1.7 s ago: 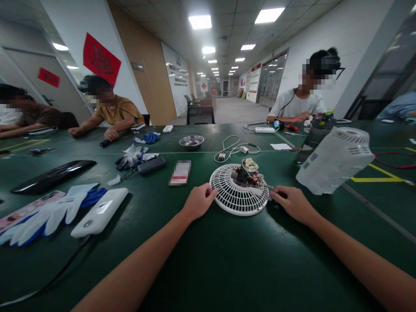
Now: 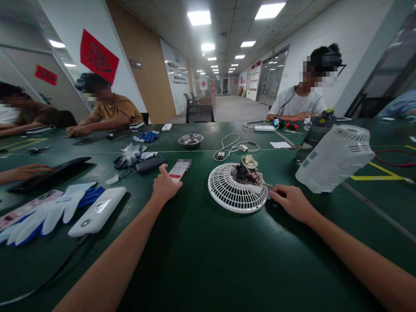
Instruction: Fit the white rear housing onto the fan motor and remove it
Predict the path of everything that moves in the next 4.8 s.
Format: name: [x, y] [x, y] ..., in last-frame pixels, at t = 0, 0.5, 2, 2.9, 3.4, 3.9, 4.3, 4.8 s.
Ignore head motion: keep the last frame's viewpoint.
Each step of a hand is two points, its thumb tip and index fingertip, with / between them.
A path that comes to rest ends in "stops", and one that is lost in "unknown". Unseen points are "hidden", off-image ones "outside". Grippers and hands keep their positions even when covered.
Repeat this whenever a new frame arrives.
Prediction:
white fan grille with motor: [238, 185] [238, 185] [238, 185] [238, 185] [238, 185] [227, 197] [231, 210] [233, 211]
smartphone: [179, 171] [176, 178] [166, 179] stops
white vented rear housing: hidden hidden hidden hidden [359, 144] [312, 160] [274, 177] [265, 177]
left hand: [180, 181]/[166, 166] [176, 186]/[167, 170] [206, 183]/[203, 183] [209, 180]/[206, 180] [209, 181]/[206, 180] [209, 181]/[206, 180] [212, 183]/[210, 186] [215, 193]/[217, 179]
right hand: [269, 191]/[271, 198] [269, 191]/[271, 199] [338, 162]/[376, 145] [339, 163]/[373, 145] [343, 163]/[381, 145] [309, 175]/[328, 160] [291, 179]/[278, 178] [276, 192]/[272, 178]

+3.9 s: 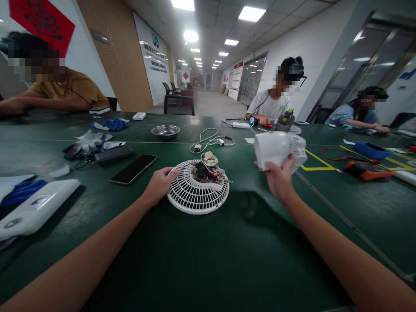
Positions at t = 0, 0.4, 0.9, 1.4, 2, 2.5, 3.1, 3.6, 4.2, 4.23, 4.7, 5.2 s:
white fan grille with motor: [198, 185] [201, 196] [200, 197] [194, 205] [193, 219] [195, 226] [195, 226] [195, 226] [195, 226] [195, 226] [201, 222] [201, 221]
white vented rear housing: [272, 150] [242, 165] [234, 164] [220, 163] [210, 177] [211, 184] [210, 183] [210, 184] [211, 183] [211, 183] [208, 184] [208, 186]
left hand: [181, 170]/[179, 170] [184, 172]/[183, 176] [186, 180]/[189, 168] [188, 184]/[193, 175] [192, 206]/[196, 178] [195, 213]/[199, 185] [197, 211]/[199, 183] [199, 213]/[201, 183] [198, 211]/[200, 182] [198, 209]/[200, 181] [203, 222]/[197, 164] [200, 222]/[203, 170]
right hand: [268, 162]/[284, 150] [254, 166]/[245, 166] [241, 176]/[239, 166] [228, 179]/[227, 167] [217, 201]/[219, 168] [215, 213]/[215, 175] [215, 211]/[214, 173] [213, 212]/[213, 173] [213, 216]/[214, 171] stops

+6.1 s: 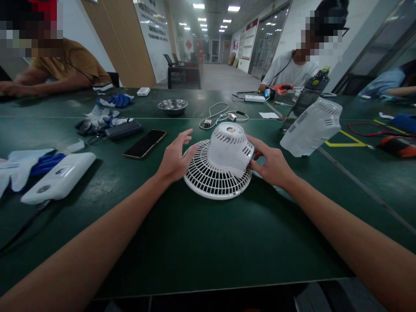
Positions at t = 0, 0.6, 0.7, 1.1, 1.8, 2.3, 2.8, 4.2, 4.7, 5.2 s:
white fan grille with motor: [216, 177] [215, 175] [216, 164] [223, 147] [219, 152] stops
stack of white housings: [311, 127] [311, 127] [311, 127] [311, 127] [311, 127] [313, 128] [317, 119] [323, 120] [320, 123] [320, 123]
white vented rear housing: [229, 147] [232, 147] [242, 136] [238, 151] [269, 135] [267, 142] [267, 142] hidden hidden hidden
white vented rear housing with QR sticker: hidden hidden hidden hidden hidden hidden hidden [341, 105] [267, 127] [258, 138]
left hand: [197, 147]/[193, 132] [185, 140]/[192, 144] [170, 134]/[187, 132] [201, 148]/[201, 148] [202, 150]/[197, 151] stops
right hand: [249, 161]/[243, 134] [237, 175]/[248, 131] [244, 162]/[253, 130] [249, 150]/[236, 155] [261, 149]/[274, 125] [302, 136]/[338, 115] [299, 131]/[328, 126] [321, 122]/[354, 109] [267, 142]/[283, 125] [256, 147]/[259, 136]

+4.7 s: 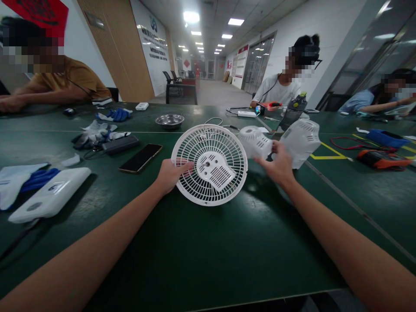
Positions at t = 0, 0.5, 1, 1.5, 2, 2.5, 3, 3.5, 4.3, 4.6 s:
white fan grille with motor: [209, 165] [210, 165] [209, 166] [218, 166] [208, 186] [209, 186] [209, 186] [209, 186] [209, 202] [209, 202]
white vented rear housing with QR sticker: [255, 143] [249, 153] [243, 154] [243, 154] [243, 154] [243, 154] [242, 153] [234, 149] [219, 168] [219, 169]
left hand: [194, 164]/[191, 164] [193, 165]/[191, 163] [193, 163]/[190, 162] [176, 148]/[190, 159] [191, 161]/[194, 164] [192, 162]/[195, 163] [192, 162]/[194, 163] [192, 161]/[193, 163] [209, 189]/[207, 163] [210, 190]/[209, 168]
right hand: [256, 157]/[270, 141] [247, 162]/[249, 151] [229, 171]/[218, 178] [240, 170]/[245, 164] [229, 190]/[231, 170] [246, 166]/[254, 146] [256, 151]/[246, 157] [245, 161]/[246, 147] [230, 187]/[231, 152] [228, 189]/[229, 153]

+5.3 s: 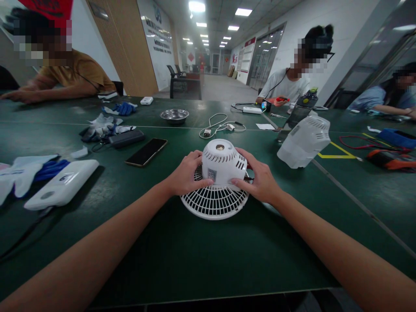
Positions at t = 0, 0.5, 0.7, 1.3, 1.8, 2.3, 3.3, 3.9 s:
left hand: [212, 182]/[214, 161] [213, 181]/[215, 161] [213, 180]/[214, 162] [214, 183]/[215, 161] [213, 178]/[213, 156] [214, 191]/[208, 141] [212, 199]/[210, 145] [222, 194]/[216, 146]
right hand: [231, 181]/[233, 147] [229, 182]/[233, 147] [229, 181]/[234, 147] [229, 183]/[232, 149] [232, 186]/[237, 155] [232, 186]/[230, 150] [232, 189]/[228, 152] [223, 191]/[232, 144]

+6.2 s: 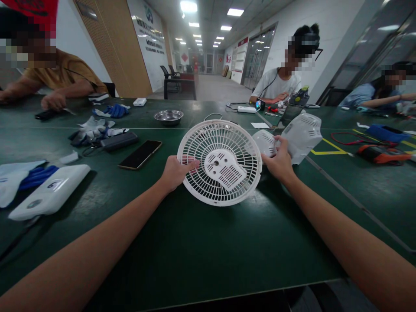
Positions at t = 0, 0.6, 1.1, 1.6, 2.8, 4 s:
stack of white housings: [302, 136] [299, 137] [299, 133] [292, 126] [301, 132] [295, 138]
white vented rear housing with QR sticker: [265, 143] [264, 152] [264, 152] [264, 152] hidden hidden
white vented rear housing: hidden hidden hidden hidden [318, 117] [252, 146]
right hand: [258, 155]/[271, 138] [294, 143]/[322, 126] [285, 145]/[312, 137] [273, 142]/[302, 129] [298, 137]/[326, 125] [249, 155]/[248, 159]

